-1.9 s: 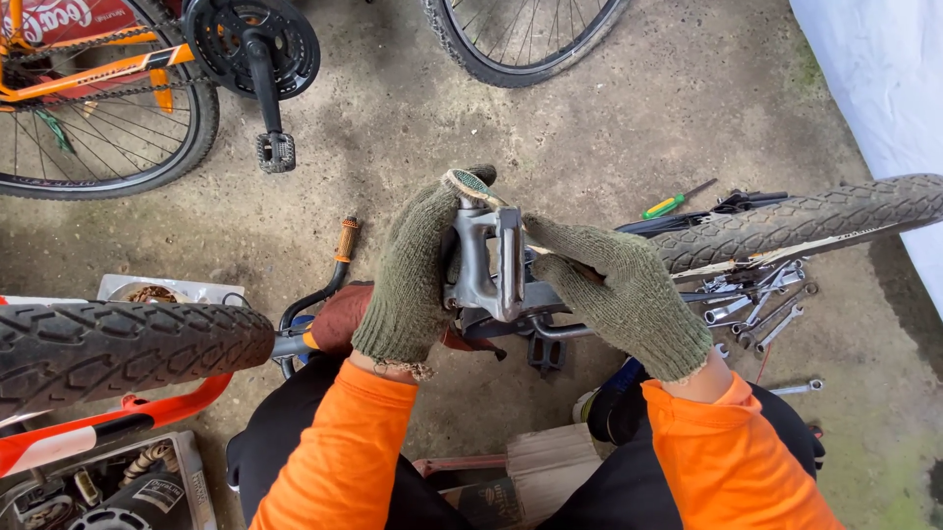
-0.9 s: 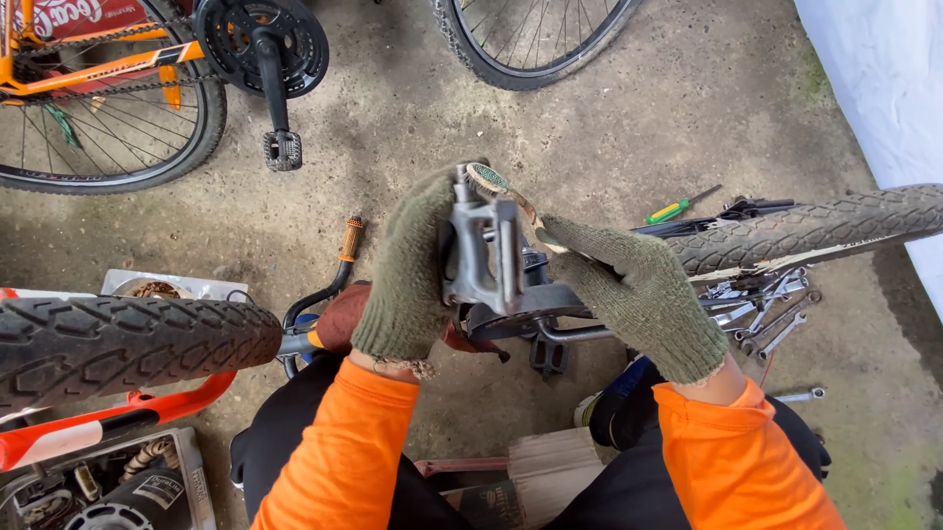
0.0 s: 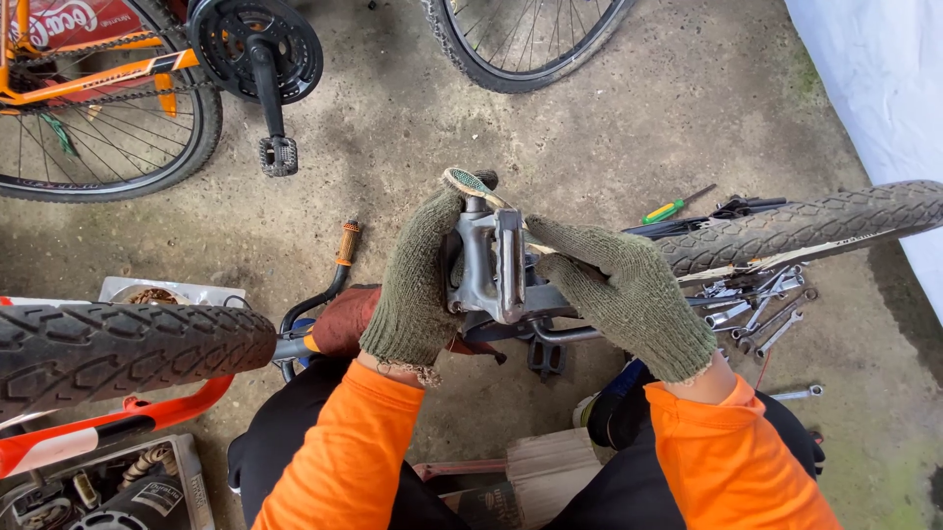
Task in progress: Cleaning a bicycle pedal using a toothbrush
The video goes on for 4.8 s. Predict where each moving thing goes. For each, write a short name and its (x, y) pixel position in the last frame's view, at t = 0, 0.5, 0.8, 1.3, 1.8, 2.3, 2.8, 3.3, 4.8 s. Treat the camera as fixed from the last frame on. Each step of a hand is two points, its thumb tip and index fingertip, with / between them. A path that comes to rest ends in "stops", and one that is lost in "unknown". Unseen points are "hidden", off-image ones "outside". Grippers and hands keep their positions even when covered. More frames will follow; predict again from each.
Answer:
left hand: (463, 183)/(486, 170) (462, 188)/(489, 176) (451, 187)/(462, 174) (455, 192)/(459, 177) (467, 192)/(475, 174) (468, 193)/(480, 172) (474, 196)/(491, 177) (452, 189)/(457, 174) (447, 171)/(460, 164)

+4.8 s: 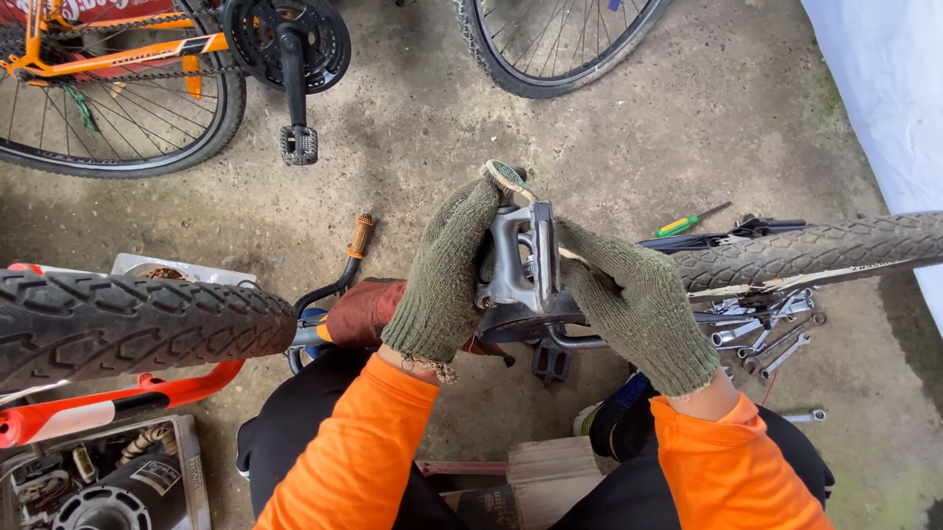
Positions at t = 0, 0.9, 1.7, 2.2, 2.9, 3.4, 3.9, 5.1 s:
silver metal bicycle pedal: (517, 258) (492, 239) (497, 239) (496, 238) (519, 262) (514, 252) (505, 244) (502, 235)
left hand: (474, 172)/(485, 166) (484, 184)/(515, 186) (460, 185)/(494, 171) (474, 187)/(504, 170) (483, 203)/(483, 185) (479, 196)/(469, 156) (465, 205)/(475, 181) (449, 180)/(491, 175)
right hand: (557, 269)/(559, 234) (537, 260)/(543, 231) (542, 258)/(545, 226) (540, 260)/(542, 231) (548, 264)/(550, 233) (544, 256)/(552, 233) (556, 268)/(557, 235) (562, 259)/(560, 223)

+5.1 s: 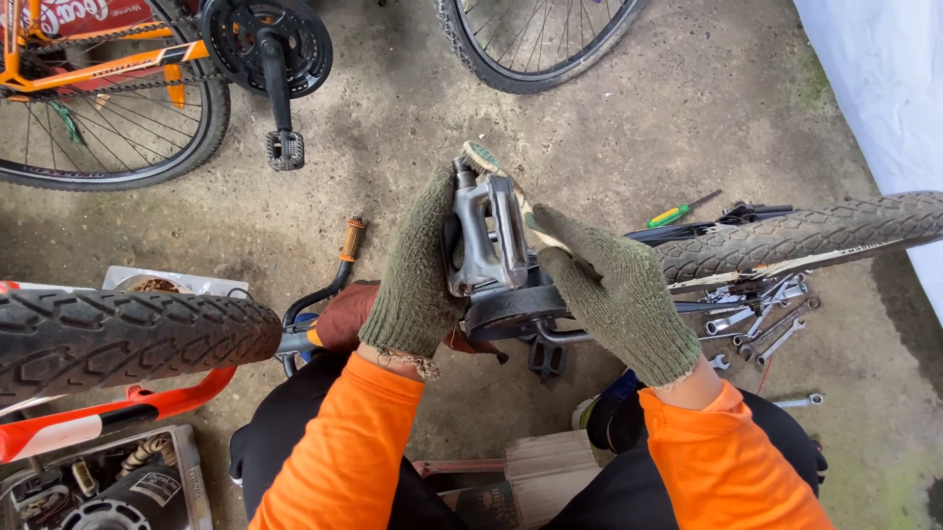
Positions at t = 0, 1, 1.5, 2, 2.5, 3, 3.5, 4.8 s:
silver metal bicycle pedal: (486, 233) (479, 205) (479, 205) (478, 203) (474, 190) (480, 202) (472, 195) (468, 187)
white and green toothbrush: (520, 202) (554, 187) (558, 184) (604, 151) (534, 199) (529, 206) (518, 206) (509, 201)
left hand: (430, 180)/(473, 172) (500, 201)/(472, 169) (499, 201)/(469, 165) (495, 196)/(465, 167) (504, 193)/(466, 153) (514, 201)/(478, 162) (495, 197)/(464, 161) (473, 194)/(455, 149)
right hand: (545, 255)/(541, 218) (578, 232)/(563, 194) (583, 229)/(573, 197) (614, 205)/(610, 159) (543, 264)/(544, 235) (539, 270)/(535, 240) (531, 265)/(530, 230) (522, 267)/(515, 222)

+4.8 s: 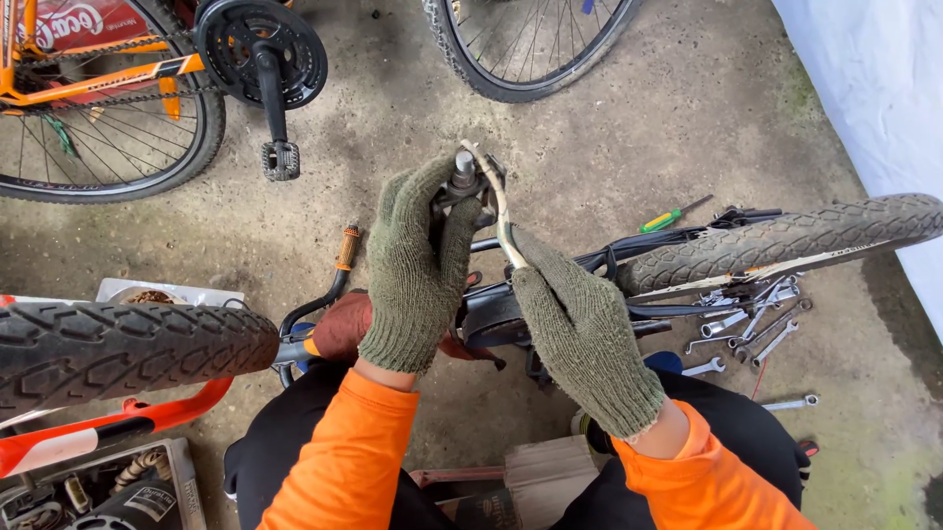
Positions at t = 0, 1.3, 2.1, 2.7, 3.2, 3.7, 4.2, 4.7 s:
white and green toothbrush: (502, 211) (507, 217) (499, 224) (496, 225) (503, 222) (499, 222) (502, 224) (494, 227)
left hand: (467, 204)/(449, 161) (485, 205)/(458, 161) (476, 200)/(447, 163) (476, 205)/(452, 160) (490, 213)/(467, 170) (486, 210)/(461, 168) (486, 224)/(468, 175) (471, 200)/(446, 163)
right hand: (517, 275)/(509, 231) (505, 272)/(516, 247) (503, 281)/(511, 261) (494, 290)/(500, 262) (490, 294)/(494, 261) (489, 299)/(490, 261) (490, 304)/(488, 259) (488, 288)/(505, 240)

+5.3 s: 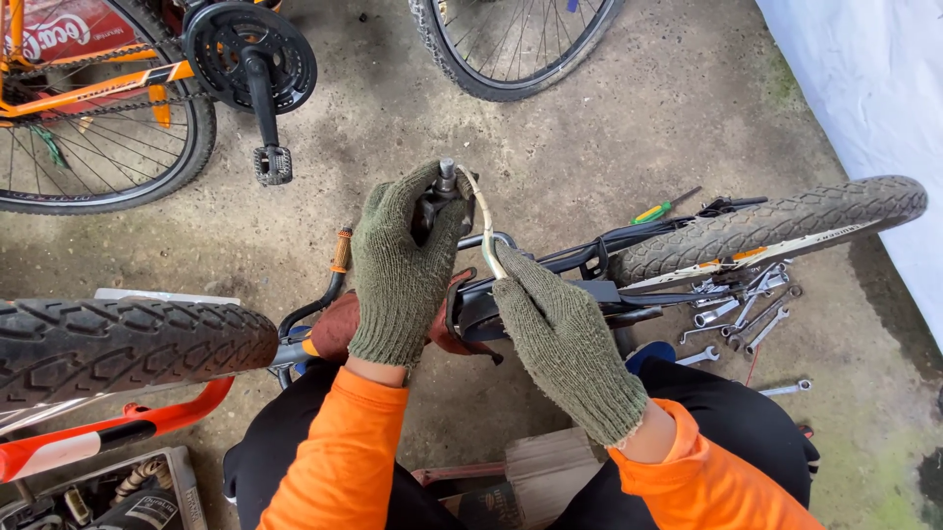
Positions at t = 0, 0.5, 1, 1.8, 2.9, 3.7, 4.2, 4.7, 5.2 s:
silver metal bicycle pedal: (441, 199) (448, 201) (439, 200) (465, 209) (449, 201) (455, 202) (458, 205) stops
left hand: (464, 203)/(441, 165) (474, 207)/(450, 166) (462, 201)/(439, 163) (488, 216)/(469, 177) (471, 204)/(454, 172) (478, 209)/(460, 171) (477, 210)/(464, 180) (491, 225)/(469, 186) (483, 211)/(467, 180)
right hand: (486, 289)/(496, 238) (489, 287)/(495, 237) (487, 289)/(491, 237) (496, 287)/(495, 235) (502, 295)/(493, 242) (494, 287)/(498, 254) (508, 294)/(501, 240) (496, 290)/(500, 261) (498, 287)/(499, 271)

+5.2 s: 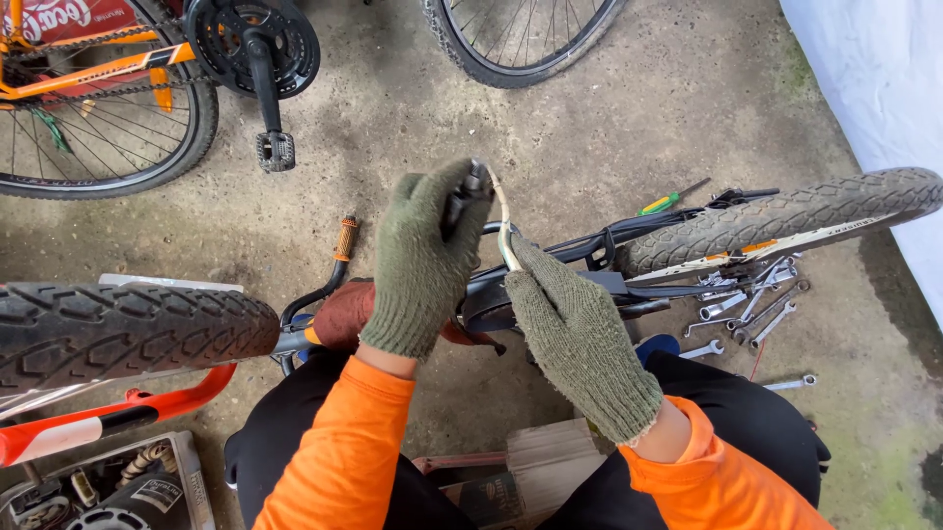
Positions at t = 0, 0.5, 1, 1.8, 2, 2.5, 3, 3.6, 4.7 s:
right hand: (500, 275)/(502, 258) (508, 274)/(504, 248) (517, 270)/(505, 239) (515, 294)/(510, 245) (510, 291)/(506, 241) (508, 293)/(505, 243) (507, 292)/(506, 245) (504, 285)/(499, 243) (511, 274)/(495, 234)

